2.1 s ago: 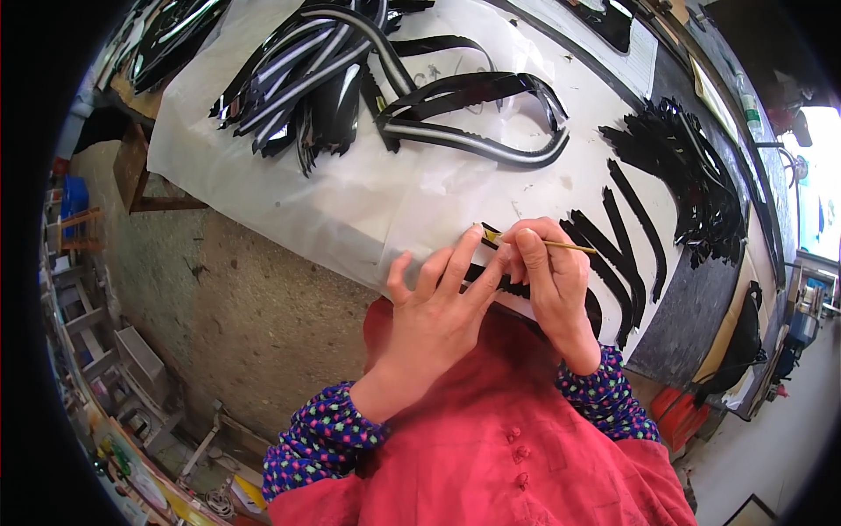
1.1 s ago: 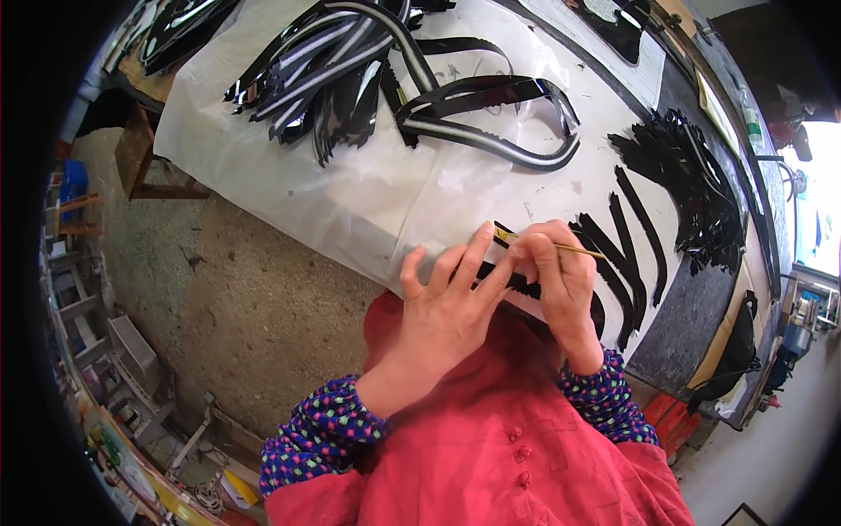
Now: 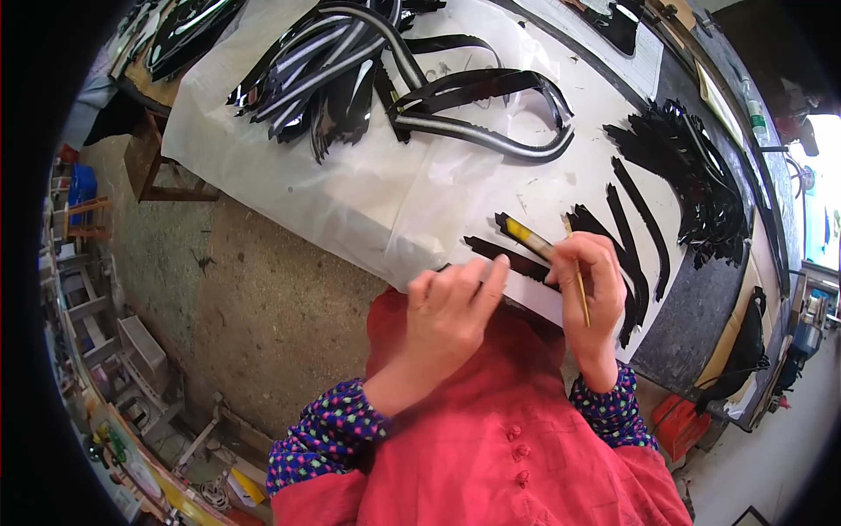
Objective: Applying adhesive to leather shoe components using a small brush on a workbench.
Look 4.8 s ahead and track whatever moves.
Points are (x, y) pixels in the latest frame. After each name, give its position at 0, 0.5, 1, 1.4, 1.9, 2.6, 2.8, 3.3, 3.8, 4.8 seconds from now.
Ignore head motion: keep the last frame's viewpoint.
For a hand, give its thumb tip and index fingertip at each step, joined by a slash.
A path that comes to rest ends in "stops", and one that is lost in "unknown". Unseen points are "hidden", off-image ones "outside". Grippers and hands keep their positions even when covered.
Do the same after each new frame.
thin brass-colored pen tool: (577, 274) (538, 274) (536, 275) (534, 275) (550, 286) (546, 284) (565, 284) (545, 261) (548, 259) (569, 281)
small yellow ruler template: (534, 241) (501, 255) (502, 257) (501, 257) (509, 258) (507, 257) (509, 259) (498, 252) (499, 250) (529, 253)
curved black leather strip: (536, 247) (525, 235) stops
left hand: (487, 292)/(500, 262) (457, 293)/(479, 259) (449, 295)/(478, 261) (446, 297)/(479, 263) (453, 291)/(478, 259) (442, 290)/(489, 255) (442, 290)/(488, 257) (459, 293)/(490, 261) (461, 294)/(492, 262) (511, 291)/(544, 288)
right hand: (556, 257)/(559, 246) (521, 262)/(520, 249) (520, 263)/(520, 248) (520, 261)/(518, 249) (536, 271)/(534, 261) (536, 274)/(533, 261) (543, 267)/(543, 252) (498, 247)/(495, 246) (497, 249)/(496, 250) (545, 261)/(551, 255)

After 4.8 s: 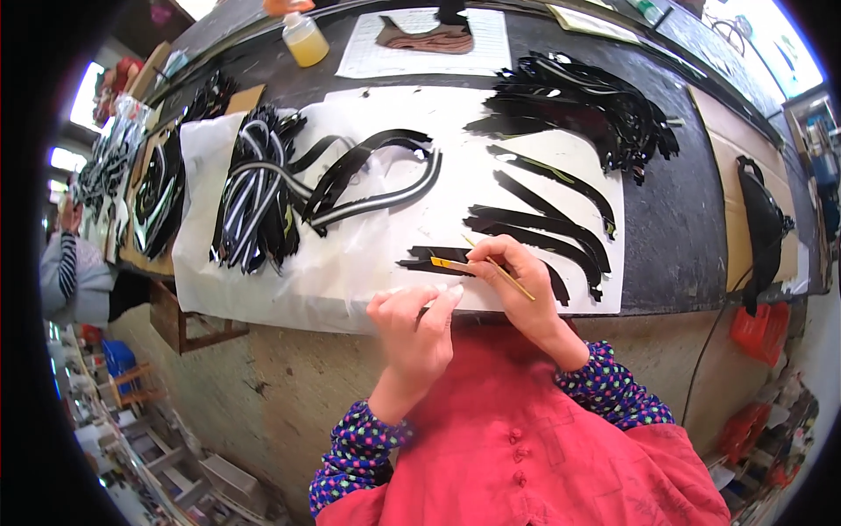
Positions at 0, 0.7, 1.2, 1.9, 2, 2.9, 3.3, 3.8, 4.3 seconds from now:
thin brass-colored pen tool: (502, 271) (652, 263) (648, 268) (642, 275) (642, 275) (647, 265) (642, 249) (652, 241) (587, 247)
small yellow ruler template: (459, 266) (654, 241) (657, 236) (650, 237) (649, 236) (645, 241) (634, 228) (638, 218) (638, 218)
curved black leather strip: (552, 212) (552, 212) (558, 248) (566, 203) (567, 206) hidden hidden hidden hidden
curved black leather strip: (539, 222) (539, 222) (549, 250) (558, 207) (559, 209) hidden hidden hidden hidden
curved black leather strip: (539, 241) (534, 244) (547, 250) (556, 206) (558, 209) hidden hidden hidden hidden
curved black leather strip: (453, 254) (510, 272) (532, 256) (544, 216) (545, 216) hidden hidden hidden hidden
curved black leather strip: (447, 270) (497, 284) (521, 263) (532, 224) (534, 227) hidden hidden hidden hidden
black leather strip with gray stripe: (357, 155) (357, 155) (357, 155) (357, 155) (357, 155) (357, 155) (397, 161) (466, 218) (551, 243)
black leather strip with gray stripe: (384, 201) (384, 201) (384, 201) (384, 201) (384, 201) (384, 201) (407, 199) (450, 215) (549, 249)
left hand: (446, 303)/(458, 289) (490, 279)/(495, 256) (514, 249)/(529, 223) (525, 208)/(545, 184) (527, 210)/(540, 191) (405, 192)/(406, 150) (396, 185)/(378, 159) (494, 231)/(505, 212) (541, 234)/(545, 222)
right hand: (472, 265)/(474, 258) (641, 247)/(644, 244) (635, 253)/(640, 251) (628, 261)/(636, 259) (627, 262)/(635, 260) (637, 251)/(639, 247) (634, 239)/(634, 235) (646, 232)/(649, 225) (567, 259)/(575, 230)

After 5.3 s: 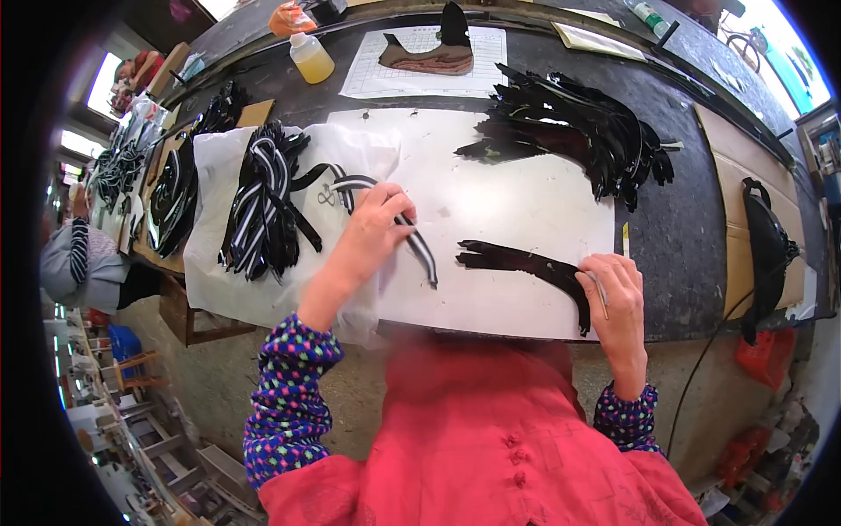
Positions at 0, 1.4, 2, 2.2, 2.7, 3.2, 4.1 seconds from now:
thin brass-colored pen tool: (601, 295) (617, 257) (583, 263) (584, 260) (585, 253) (613, 252) hidden
black leather strip with gray stripe: (407, 230) (531, 203) (517, 221) (529, 218) (543, 223) (573, 217) (572, 216)
black leather strip with gray stripe: hidden hidden hidden hidden (552, 262) (547, 258) (525, 240)
black leather strip with gray stripe: (532, 260) (550, 268) (550, 268) (550, 268) (550, 268) (540, 268) (532, 263)
black leather strip with gray stripe: (528, 266) (547, 276) (547, 276) (547, 276) (547, 276) (539, 279) (527, 277)
left hand: (407, 236)/(408, 221) (531, 228)/(556, 211) (542, 267)/(548, 258) (524, 287)/(535, 275) (500, 282)/(516, 266) (510, 279)/(520, 247) (473, 296)/(490, 266)
right hand: (585, 274)/(587, 264) (598, 249)/(602, 236) (569, 261)/(570, 243) (572, 255)/(574, 241) (569, 248)/(568, 236) (602, 246)/(600, 232) (518, 229)/(507, 211)

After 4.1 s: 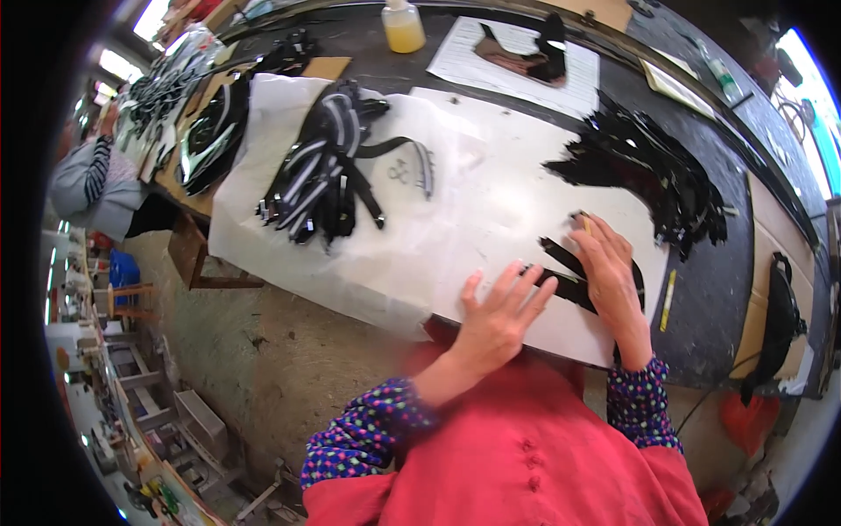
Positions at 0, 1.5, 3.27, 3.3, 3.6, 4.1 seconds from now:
thin brass-colored pen tool: hidden (614, 344) (598, 201) (612, 201) (694, 297) (684, 306)
black leather strip with gray stripe: (568, 259) (568, 259) (625, 250) (627, 247) (627, 247) (614, 258)
black leather strip with gray stripe: hidden (580, 338) (577, 300) stops
left hand: (523, 307)/(547, 281) (533, 352)/(557, 343) (514, 320)/(540, 317) (515, 319)/(543, 316) (538, 295)/(565, 288) (542, 244)/(570, 227)
right hand: (580, 253)/(576, 233) (601, 340)/(599, 329) (590, 210)/(593, 193) (595, 207)/(600, 188) (676, 281)/(682, 280) (663, 311)/(674, 301)

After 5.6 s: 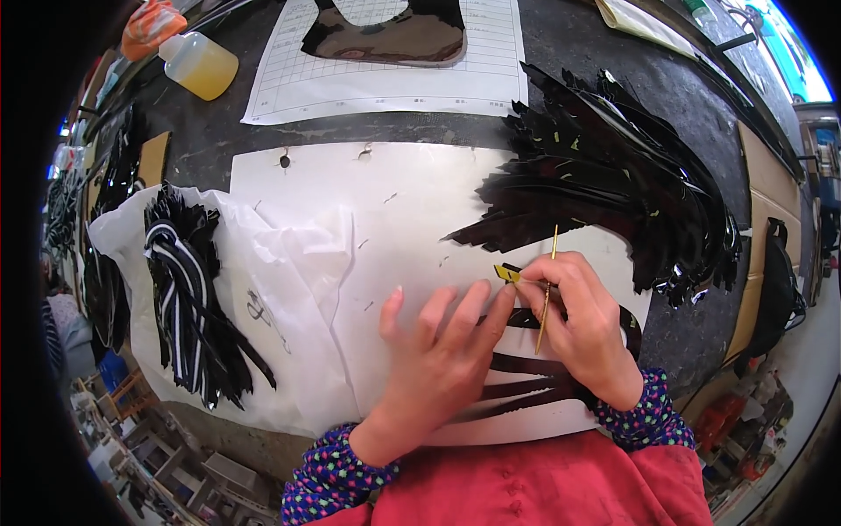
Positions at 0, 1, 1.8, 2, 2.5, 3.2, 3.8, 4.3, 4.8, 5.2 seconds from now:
thin brass-colored pen tool: (547, 289) hidden (600, 310) (592, 310) (587, 311) (594, 309) (594, 280) (579, 279) (601, 273) (569, 294)
small yellow ruler template: (523, 280) (528, 282) (539, 286) (538, 285) (535, 284) (537, 282) (527, 274) (521, 273) (530, 276) (527, 283)
left hand: (474, 333)/(502, 291) (472, 334)/(497, 296) (466, 335)/(498, 291) (466, 334)/(503, 287) (464, 332)/(512, 286) (473, 331)/(519, 281) (473, 322)/(519, 280) (477, 322)/(522, 282) (479, 319)/(522, 279) (471, 317)/(507, 284)

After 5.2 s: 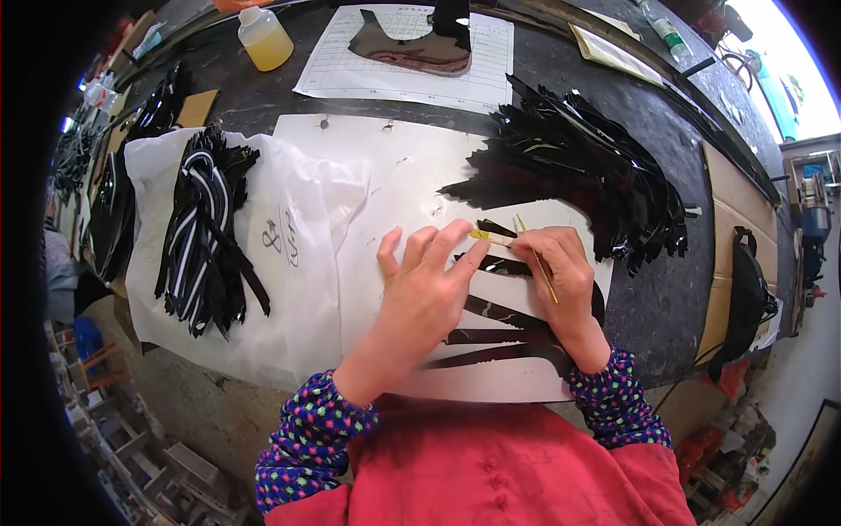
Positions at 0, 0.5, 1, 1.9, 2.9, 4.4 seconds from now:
thin brass-colored pen tool: (537, 258) (546, 252) (559, 256) (525, 276) (527, 275) (543, 284)
small yellow ruler template: (502, 239) (507, 231) (519, 231) (485, 259) (489, 259) (494, 258)
black leather strip with gray stripe: (510, 267) (510, 267) (512, 266) (481, 248) stops
left hand: (453, 275)/(485, 245) (431, 293)/(474, 259) (430, 292)/(470, 256) (438, 303)/(464, 268) (436, 297)/(466, 271) (437, 292)/(470, 255)
right hand: (521, 249)/(522, 240) (528, 241)/(529, 231) (540, 239)/(540, 232) (506, 265)/(503, 254) (512, 267)/(509, 256) (524, 273)/(525, 260)

